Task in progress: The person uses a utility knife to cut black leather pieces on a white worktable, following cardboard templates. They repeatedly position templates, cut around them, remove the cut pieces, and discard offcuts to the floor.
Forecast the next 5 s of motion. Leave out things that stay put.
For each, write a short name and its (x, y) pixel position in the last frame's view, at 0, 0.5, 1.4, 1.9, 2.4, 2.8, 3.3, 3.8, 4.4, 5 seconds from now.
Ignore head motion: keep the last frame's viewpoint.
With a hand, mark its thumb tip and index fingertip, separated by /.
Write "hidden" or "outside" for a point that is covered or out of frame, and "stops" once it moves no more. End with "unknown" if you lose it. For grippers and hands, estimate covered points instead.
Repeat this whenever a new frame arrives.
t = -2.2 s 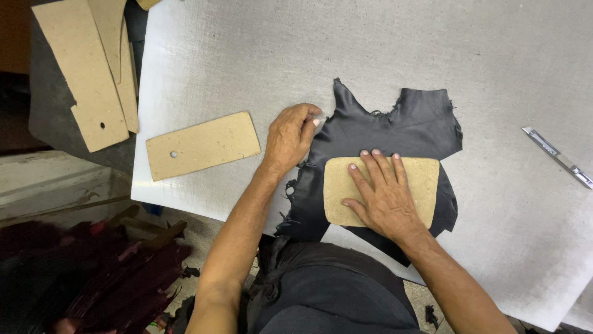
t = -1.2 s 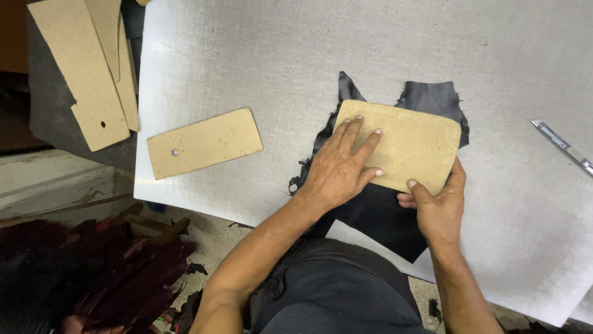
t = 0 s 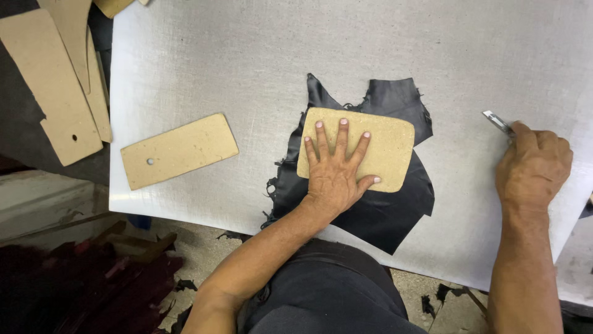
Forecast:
wide rounded cardboard template: (356, 149) (356, 149) (356, 149) (356, 149) (356, 149) (356, 149) (356, 149) (356, 149) (356, 149) (359, 129)
silver utility knife: (508, 130) (363, 113) (433, 129) (423, 146) (415, 215) (332, 153) (320, 192) (329, 186) (420, 187) (401, 186)
left hand: (381, 180)/(367, 135) (383, 176)/(369, 130) (381, 175)/(376, 122) (378, 172)/(406, 127) (392, 169)/(415, 135) (394, 133)/(393, 131) (384, 128)/(404, 134) (348, 134)/(392, 133) (320, 136)/(370, 131) (343, 114)/(355, 82)
right hand: (524, 140)/(521, 128) (387, 124)/(371, 108) (452, 146)/(443, 129) (423, 168)/(428, 147) (411, 240)/(420, 221) (331, 168)/(338, 150) (321, 200)/(327, 180) (345, 207)/(333, 184) (447, 194)/(424, 184) (401, 187)/(404, 173)

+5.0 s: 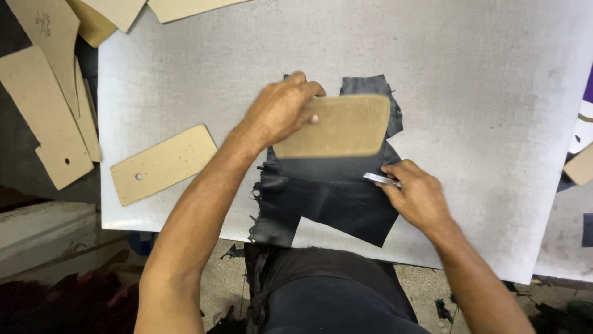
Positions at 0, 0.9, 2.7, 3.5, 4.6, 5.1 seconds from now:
wide rounded cardboard template: (332, 127) (329, 43) (102, 288) hidden hidden hidden
silver utility knife: (385, 181) (442, 96) hidden (345, 160) (390, 174) hidden
wide rounded black leather panel: (329, 165) (394, 115) hidden hidden hidden hidden
left hand: (319, 116)/(326, 86) (354, 149)/(345, 109) (119, 313)/(113, 305) outside (325, 221)/(319, 173) (291, 183)/(289, 144)
right hand: (384, 182)/(386, 168) (448, 104)/(445, 76) unknown

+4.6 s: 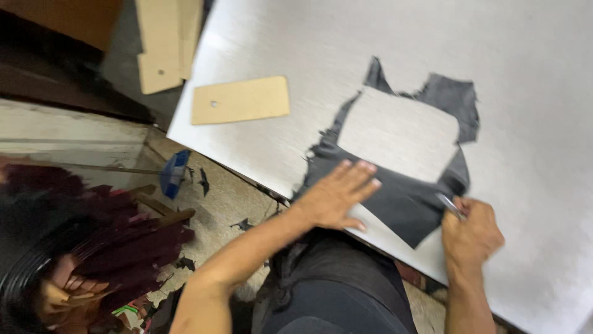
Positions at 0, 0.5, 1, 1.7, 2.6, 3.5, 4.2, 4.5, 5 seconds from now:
silver utility knife: (452, 207) hidden hidden (413, 240) (418, 247) (387, 258) (405, 247) (412, 241) (373, 243)
narrow cardboard template with hole and red writing: (190, 37) (190, 37) (199, 21) (203, 98) (404, 195) (400, 200) (405, 199) (415, 209) (399, 200)
left hand: (366, 228)/(377, 179) (346, 178)/(359, 140) (228, 28)/(212, 15) (200, 86)/(202, 85) (346, 198)/(357, 176) (342, 197)/(363, 167) (361, 226)/(370, 217) (331, 161)/(337, 147) (341, 199)/(357, 167)
right hand: (456, 200)/(461, 209) (457, 182)/(461, 186) (448, 217)/(450, 218) (416, 232)/(418, 229) (438, 246)/(434, 227) (393, 253)/(405, 241) (392, 243)/(405, 232) (435, 233)/(437, 225) (378, 233)/(404, 226)

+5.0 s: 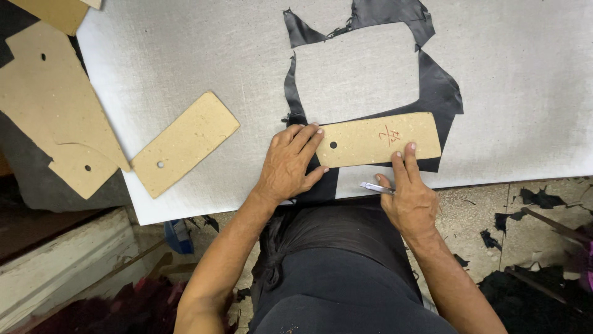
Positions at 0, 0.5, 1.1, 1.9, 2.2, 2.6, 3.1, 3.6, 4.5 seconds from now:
silver utility knife: (379, 188) (408, 182) (327, 123) (436, 117) (455, 179) (335, 151) (342, 178) (378, 164) (476, 156)
narrow cardboard template with hole and red writing: (378, 140) (379, 138) (378, 137) (378, 137) (378, 137) (378, 137) (378, 137) (378, 137) outside
left hand: (325, 170)/(320, 131) (332, 170)/(324, 131) (382, 203)/(373, 159) (390, 175)/(401, 134) (390, 172)/(406, 137) (387, 122)/(379, 120) (366, 129)/(392, 124) (335, 139)/(378, 123) outside
right hand: (378, 177)/(397, 155) (395, 185)/(409, 159) (352, 137)/(337, 118) (446, 138)/(446, 119) (459, 203)/(464, 185) (338, 161)/(336, 141) (352, 200)/(347, 181) (413, 172)/(391, 159) (494, 145)/(497, 139)

